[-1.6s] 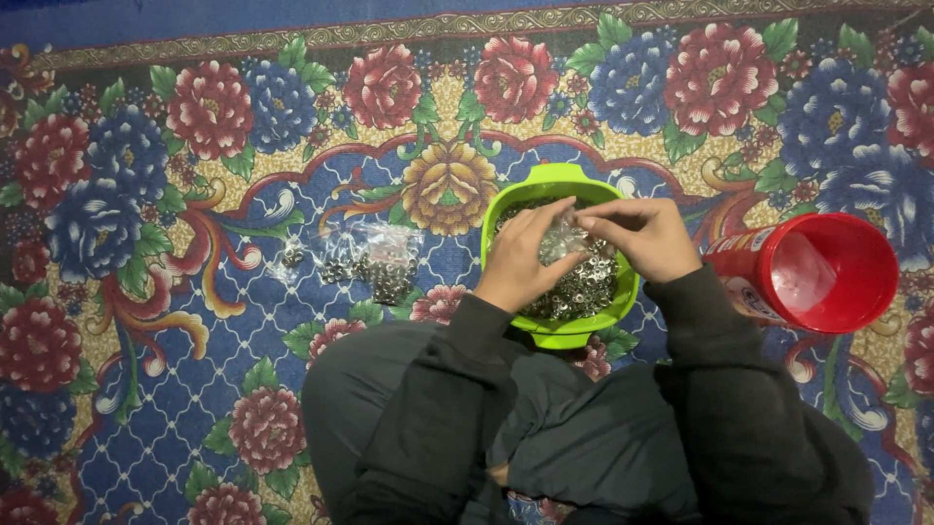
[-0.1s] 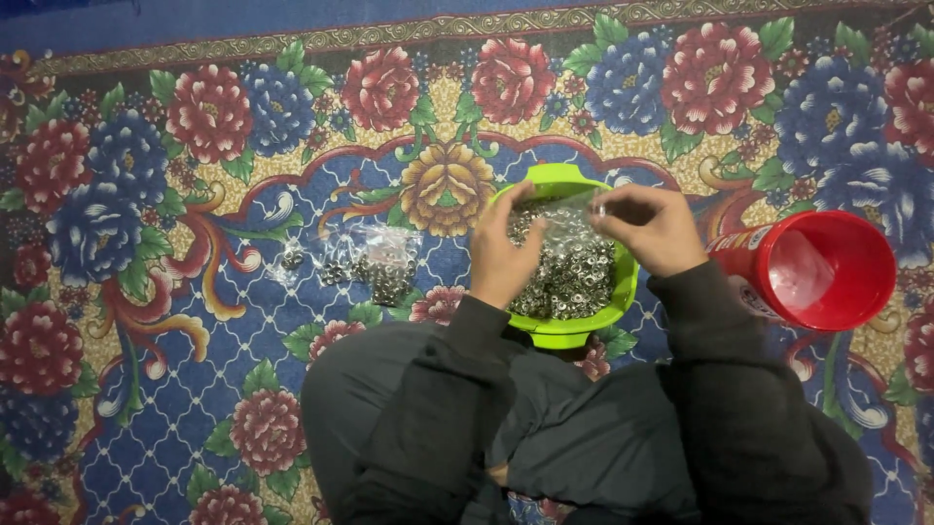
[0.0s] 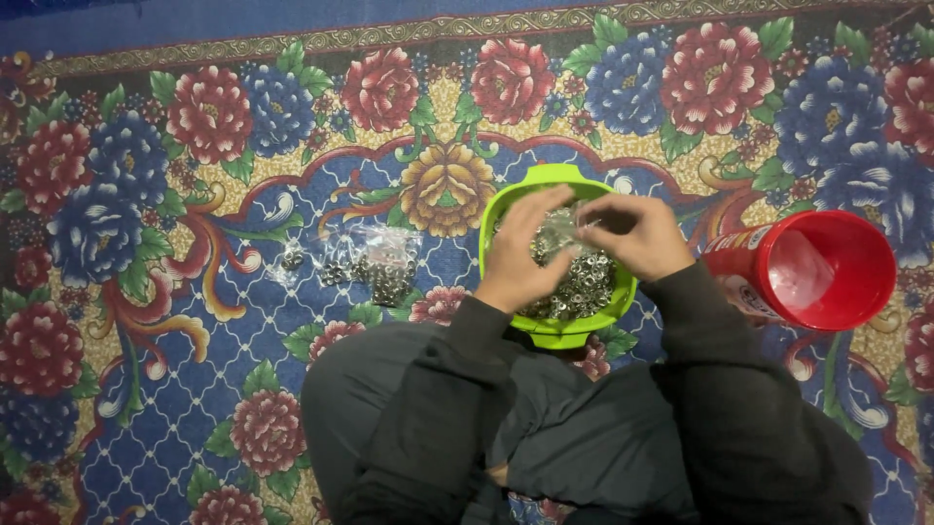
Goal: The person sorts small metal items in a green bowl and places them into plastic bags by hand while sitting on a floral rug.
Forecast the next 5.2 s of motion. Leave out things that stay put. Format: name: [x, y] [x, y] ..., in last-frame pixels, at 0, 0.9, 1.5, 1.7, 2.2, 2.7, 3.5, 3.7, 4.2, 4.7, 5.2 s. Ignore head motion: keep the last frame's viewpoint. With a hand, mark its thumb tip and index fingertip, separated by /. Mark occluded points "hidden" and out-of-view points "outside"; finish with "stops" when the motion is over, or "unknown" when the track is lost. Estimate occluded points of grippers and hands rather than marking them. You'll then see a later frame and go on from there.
small clear plastic bag: [558, 233] [560, 243] [558, 235] [546, 230] [544, 230] [545, 229] [549, 233] [550, 233] [559, 236] [565, 237] [584, 220]
left hand: [568, 242]/[568, 187] [576, 252]/[575, 206] [570, 245]/[567, 204] [568, 235]/[554, 196] [573, 233]/[552, 192] [572, 232]/[554, 191] [575, 239]/[559, 198] [572, 240]/[559, 198] [574, 250]/[572, 203] [581, 253]/[577, 201] [561, 230]/[556, 207]
right hand: [573, 234]/[572, 213] [578, 231]/[569, 216] [576, 219]/[574, 204] [582, 220]/[592, 209] [586, 271]/[581, 258] [563, 249]/[566, 248] [584, 231]/[580, 222] [601, 214]/[606, 198] [575, 223]/[588, 208] [585, 224]/[583, 199] [609, 209]/[613, 184]

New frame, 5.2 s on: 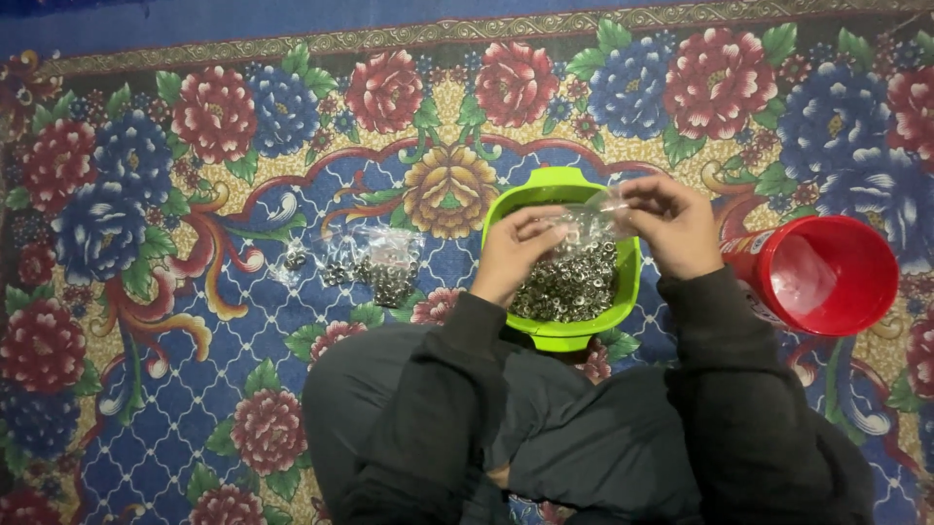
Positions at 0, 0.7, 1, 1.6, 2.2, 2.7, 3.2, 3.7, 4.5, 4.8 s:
small clear plastic bag: [587, 222] [587, 219] [588, 216] [586, 216] [586, 215] [583, 215] [571, 244] [551, 227] [524, 208] [525, 208]
left hand: [564, 231]/[559, 208] [553, 227]/[556, 203] [568, 246]/[555, 199] [560, 236]/[555, 202] [557, 228]/[554, 204] [565, 234]/[553, 202] [594, 271]/[584, 201] [577, 240]/[555, 192] [548, 214]/[527, 177] [549, 213]/[527, 177]
right hand: [612, 211]/[616, 186] [618, 213]/[621, 189] [617, 212]/[621, 189] [618, 212]/[622, 190] [618, 209]/[622, 188] [610, 211]/[613, 192] [581, 227]/[587, 212] [579, 256]/[579, 235] [559, 243]/[548, 243] [557, 239]/[544, 236]

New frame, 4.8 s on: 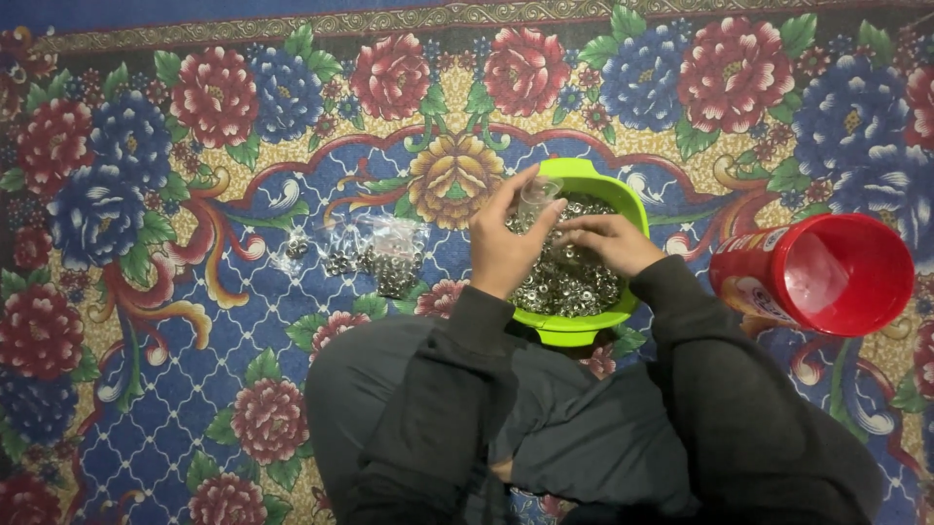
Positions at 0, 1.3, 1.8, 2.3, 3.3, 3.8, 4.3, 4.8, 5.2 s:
small clear plastic bag: [536, 200] [540, 204] [543, 204] [545, 204] [545, 207] [546, 207] [546, 206] [545, 212] [548, 216]
left hand: [561, 205]/[538, 168] [567, 208]/[545, 171] [569, 209]/[548, 173] [570, 210]/[549, 173] [572, 214]/[551, 177] [573, 213]/[551, 176] [572, 213]/[552, 178] [575, 215]/[554, 182] [576, 220]/[558, 184]
right hand: [566, 232]/[552, 229] [566, 277]/[552, 265] [565, 259]/[560, 247] [572, 235]/[568, 230] [596, 236]/[592, 227] [585, 274]/[582, 263] [581, 244]/[582, 237] [579, 253]/[579, 246] [579, 239]/[577, 235]

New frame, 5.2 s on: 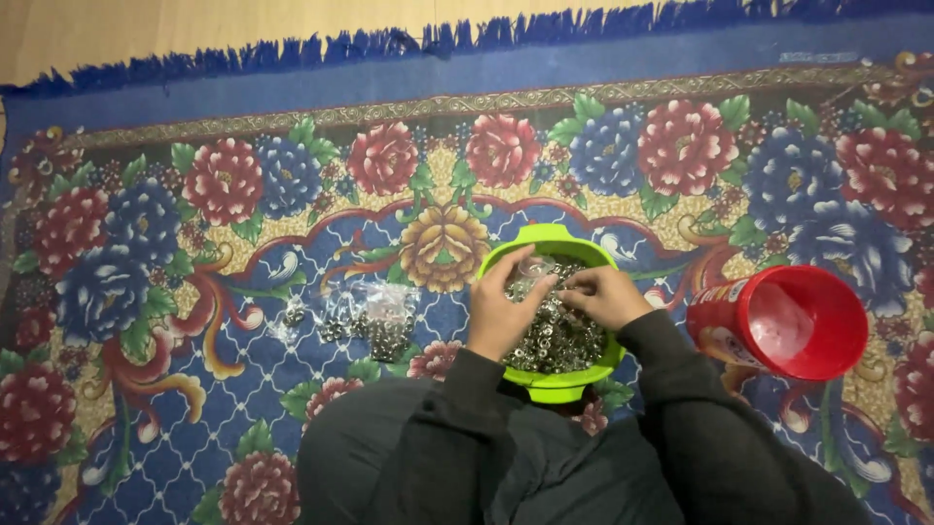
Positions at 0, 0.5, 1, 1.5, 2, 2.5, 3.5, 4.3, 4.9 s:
small clear plastic bag: [527, 277] [532, 281] [544, 291] [563, 311] [534, 284] [564, 295] [603, 296] [611, 303] [614, 298]
left hand: [552, 280]/[534, 248] [557, 287]/[538, 257] [567, 306]/[558, 273] [577, 318]/[582, 288] [558, 285]/[543, 255] [575, 307]/[567, 266] [535, 309]/[530, 300] [538, 336]/[540, 314] [548, 342]/[547, 312]
right hand: [560, 297]/[558, 293] [565, 280]/[561, 267] [605, 302]/[599, 284] [577, 298]/[575, 286] [580, 306]/[574, 276] [565, 312]/[565, 259] [589, 299]/[582, 278] [642, 283]/[593, 273] [640, 288]/[600, 268]

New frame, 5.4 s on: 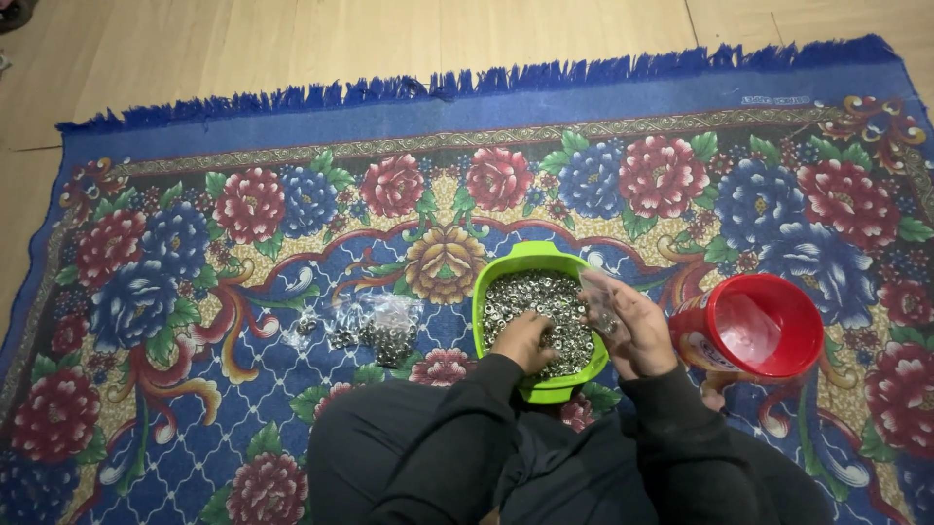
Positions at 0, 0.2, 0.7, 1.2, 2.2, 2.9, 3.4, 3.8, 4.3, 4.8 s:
small clear plastic bag: [603, 302] [601, 302] [607, 302] [607, 302] [581, 297] [562, 312] [563, 313] [556, 321] [571, 305] [581, 301]
left hand: [555, 353]/[550, 328] [555, 356]/[549, 331] [545, 302]/[552, 307] [543, 312]/[551, 299] [546, 299]/[544, 292] [546, 303]/[551, 308] [541, 319]/[554, 311] [537, 312]/[542, 315] [545, 325]/[549, 313] [546, 350]/[545, 337]
right hand: [618, 292]/[591, 271] [615, 291]/[588, 272] [623, 284]/[594, 272] [624, 283]/[595, 272] [576, 310]/[578, 279] [548, 341]/[554, 291] [547, 341]/[554, 292] [535, 353]/[543, 292] [550, 333]/[573, 278] [559, 328]/[583, 275]

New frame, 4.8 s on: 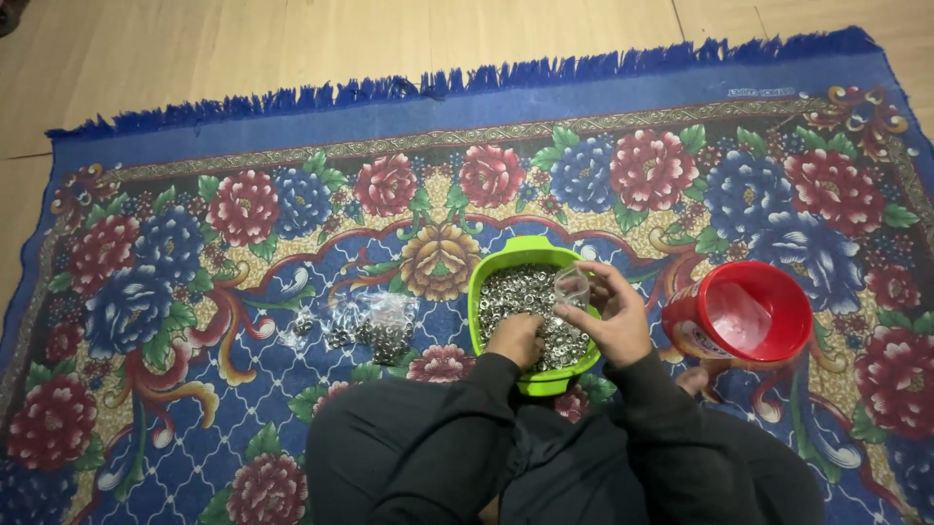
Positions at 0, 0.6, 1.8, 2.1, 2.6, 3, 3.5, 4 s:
left hand: [541, 341]/[539, 329] [550, 329]/[548, 321] [530, 298]/[547, 293] [537, 308]/[545, 286] [536, 308]/[542, 283] [557, 342]/[572, 323] [543, 323]/[550, 318] [558, 350]/[563, 326]

